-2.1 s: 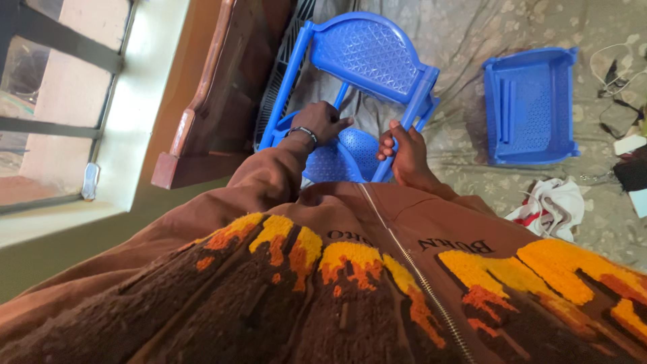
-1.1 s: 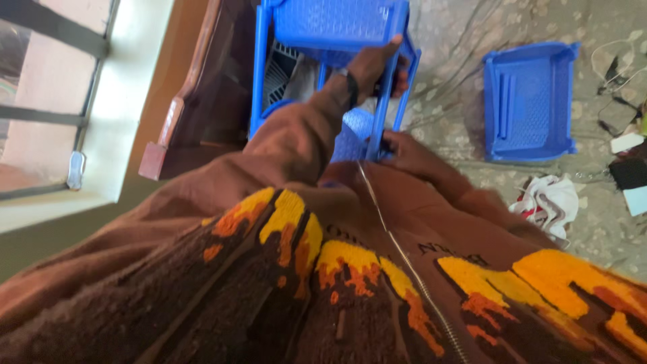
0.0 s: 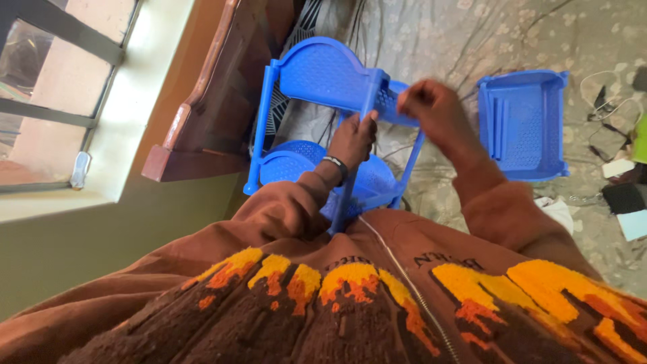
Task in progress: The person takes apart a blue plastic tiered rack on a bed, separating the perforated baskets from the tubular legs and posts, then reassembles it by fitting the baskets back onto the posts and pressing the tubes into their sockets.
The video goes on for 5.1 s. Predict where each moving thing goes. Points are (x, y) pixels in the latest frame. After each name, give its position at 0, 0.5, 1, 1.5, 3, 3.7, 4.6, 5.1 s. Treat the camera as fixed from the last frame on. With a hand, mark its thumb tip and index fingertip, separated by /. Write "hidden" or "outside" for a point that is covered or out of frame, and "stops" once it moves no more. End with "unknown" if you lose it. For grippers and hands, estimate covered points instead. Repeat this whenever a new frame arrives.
blue perforated basket: (339, 81) (340, 83) (345, 84) (344, 88) (349, 90) (361, 79) (345, 82) (366, 88)
blue perforated basket with legs and posts: (329, 180) (347, 190) (338, 184) (321, 181) (311, 175) (307, 169) (311, 180) (317, 175)
blue plastic tube post: hidden hidden (341, 128) (336, 136) (331, 139) (336, 133) (333, 133) (340, 129)
left hand: (373, 114)/(371, 135) (379, 109)/(392, 129) (399, 119)/(391, 132) (400, 129)/(393, 143) (398, 135)/(390, 149) (415, 139)/(405, 156) (398, 139)/(383, 155) (387, 151)/(378, 163)
right hand: (404, 99)/(406, 100) (381, 67)/(390, 87) (376, 66)/(387, 95) (377, 79)/(396, 99) (369, 78)/(389, 93) (381, 65)/(391, 85) (391, 98)/(378, 105) (407, 161)/(408, 169)

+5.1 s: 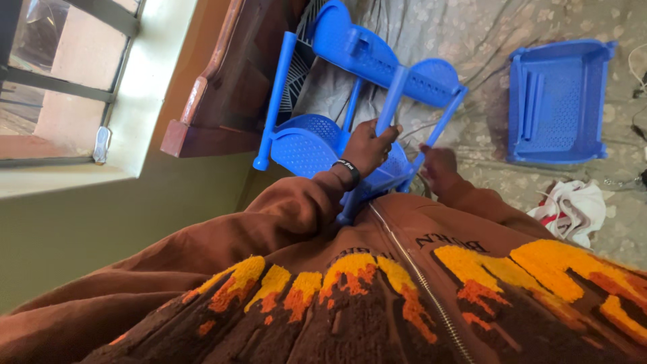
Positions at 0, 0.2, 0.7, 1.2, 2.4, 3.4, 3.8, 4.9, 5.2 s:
blue perforated basket: (379, 61) (373, 57) (379, 58) (441, 44) (489, 82) (452, 74) (454, 64) (433, 66) (428, 63)
blue perforated basket with legs and posts: (329, 154) (329, 154) (327, 157) (377, 140) (397, 156) (378, 140) (381, 136) (372, 139) (374, 138)
blue plastic tube post: (352, 106) (349, 101) (352, 104) hidden hidden (493, 135) (493, 140) (478, 141) (482, 132)
left hand: (401, 128)/(391, 141) (388, 124)/(380, 138) (387, 138)/(373, 155) (405, 124)/(388, 138) (359, 61)/(344, 62) (479, 132)/(457, 141) (486, 136)/(464, 149) (452, 133)/(453, 143) (457, 134)/(465, 147)
right hand: (421, 139)/(422, 148) (416, 152)/(427, 156) (427, 118)/(434, 108) (476, 133)/(482, 122) (472, 153)/(484, 146) (443, 163)/(445, 159) (463, 168)/(455, 182) (510, 59)/(493, 90) (478, 57)/(478, 77)

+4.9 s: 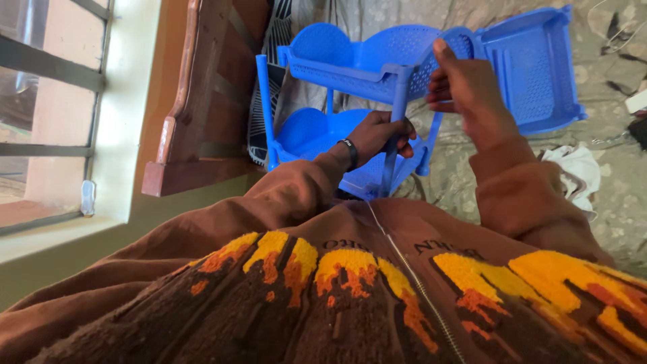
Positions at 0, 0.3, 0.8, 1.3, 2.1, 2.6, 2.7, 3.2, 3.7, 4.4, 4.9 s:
blue perforated basket: (376, 63) (372, 61) (363, 55) (367, 49) (393, 40) (376, 40) (373, 49) (372, 47) (344, 39) (355, 39) outside
blue perforated basket with legs and posts: (332, 144) (328, 144) (322, 140) (321, 137) (328, 138) (332, 138) (334, 137) (324, 137) (315, 135) (318, 133) (324, 133)
blue plastic tube post: (435, 129) (432, 121) (423, 117) (425, 112) (429, 113) (432, 101) (435, 105) (421, 113) hidden hidden (425, 83)
left hand: (408, 126)/(412, 135) (410, 126)/(421, 138) (417, 109)/(402, 129) (414, 106)/(400, 128) (414, 109)/(401, 135) (422, 117)/(406, 140) (419, 115)/(404, 139) (414, 115)/(401, 138) (416, 122)/(406, 135) (423, 119)/(410, 140) (421, 122)/(405, 146)
right hand: (444, 45)/(437, 78) (417, 47)/(422, 66) (423, 33)/(443, 43) (408, 79)/(424, 47) (413, 71)/(434, 53) (414, 71)/(430, 49) (412, 72)/(430, 40) (403, 83)/(443, 18) (377, 87)/(407, 76) (382, 83)/(409, 72) outside

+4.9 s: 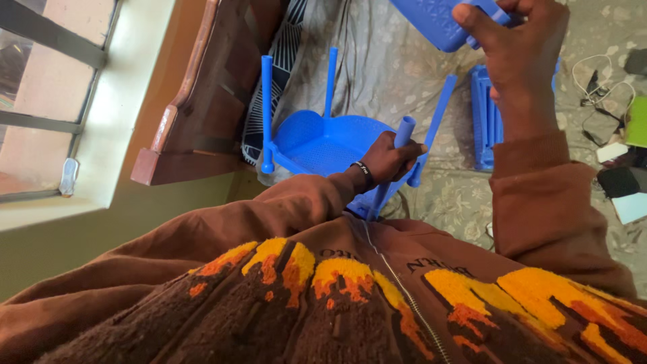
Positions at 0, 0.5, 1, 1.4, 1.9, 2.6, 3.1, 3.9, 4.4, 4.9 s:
blue perforated basket: (450, 18) (509, 39) (496, 100) (481, 112) stops
blue perforated basket with legs and posts: (336, 147) (339, 149) (370, 162) (397, 155) (430, 151) (407, 143) (358, 84) stops
blue perforated basket holding loose tubes: (489, 117) (489, 117) (489, 117) (489, 117) (489, 117) (489, 117) (489, 117) (489, 117) (646, 113) (623, 122)
blue plastic tube post: (438, 113) (443, 106) (480, 101) (533, 95) (585, 79) (563, 88) (418, 132) (453, 134) stops
left hand: (424, 147)/(407, 168) (412, 133)/(401, 156) (405, 128)/(390, 149) (411, 125)/(396, 147) (417, 112)/(407, 133) (464, 96)/(443, 122) (324, 111)/(321, 110) (500, 169)/(512, 161) (548, 164)/(553, 152) (511, 160)/(517, 148)
right hand: (458, 16)/(488, 15) (527, 62)/(564, 46) (496, 144)/(519, 154) (472, 148)/(486, 157) (456, 164)/(453, 171) (459, 154)/(443, 160) (385, 147)/(388, 138) (521, 190)/(514, 191) (548, 169)/(541, 168) (562, 176)/(557, 170)

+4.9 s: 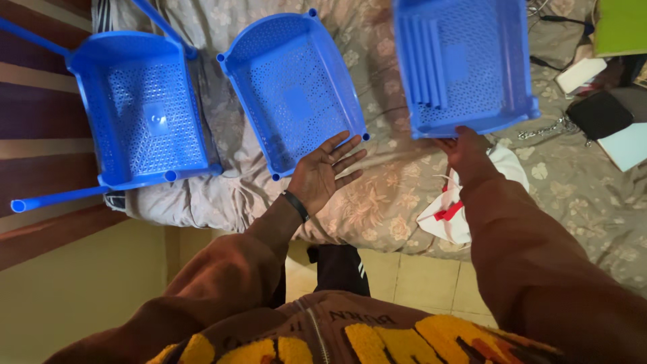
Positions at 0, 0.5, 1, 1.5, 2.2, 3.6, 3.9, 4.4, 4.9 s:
blue perforated basket: (293, 96) (289, 98) (317, 85) (303, 116) stops
blue perforated basket with legs and posts: (144, 111) (144, 111) (144, 111) (144, 111) (140, 140) (147, 176) (147, 176) (123, 167) (24, 205)
blue perforated basket holding loose tubes: (465, 61) (384, 106) stops
blue plastic tube post: (188, 174) (188, 174) (188, 174) (188, 174) (198, 203) (188, 240) (205, 250) (128, 255) (35, 267)
left hand: (331, 157)/(349, 133) (294, 167)/(279, 161) (292, 161)/(279, 161) (272, 216)/(273, 196) (129, 197)/(122, 189) (220, 230)/(207, 217) (227, 237)/(225, 227) (155, 225)/(166, 210) (60, 247)/(52, 245)
right hand: (457, 126)/(453, 118) (364, 134)/(378, 130) (370, 145)/(382, 136) (377, 166)/(381, 167) (248, 199)/(262, 156) (214, 234)/(224, 214) (243, 223)/(247, 202) (195, 210)/(182, 197) (114, 222)/(139, 204)

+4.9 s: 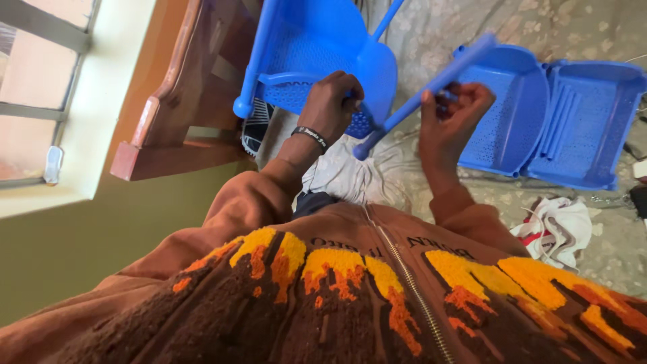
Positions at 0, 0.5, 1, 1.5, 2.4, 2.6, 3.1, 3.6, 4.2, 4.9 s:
blue perforated basket with legs and posts: (323, 66) (333, 84) (324, 63) (347, 98) (350, 83) (348, 86) (348, 88) (352, 85) (340, 85) (350, 86)
blue plastic tube post: (440, 81) outside outside outside (479, 60) (482, 101) (471, 124) (486, 88) stops
left hand: (350, 102)/(357, 96) (330, 35)/(328, 31) (343, 69)/(308, 37) (328, 74)/(324, 57) (347, 82)/(338, 70) (348, 84)/(341, 74) (356, 91)/(352, 80) (362, 95)/(356, 80) (369, 115)/(371, 110) (304, 44)/(291, 44)
right hand: (425, 92)/(462, 82) (413, 50)/(386, 41) (361, 64)/(359, 49) (357, 17)/(357, 15) (449, 93)/(446, 90) (457, 131)/(453, 124) (450, 142)/(450, 139) (437, 133)/(434, 133) (373, 93)/(381, 91) (408, 110)/(405, 104)

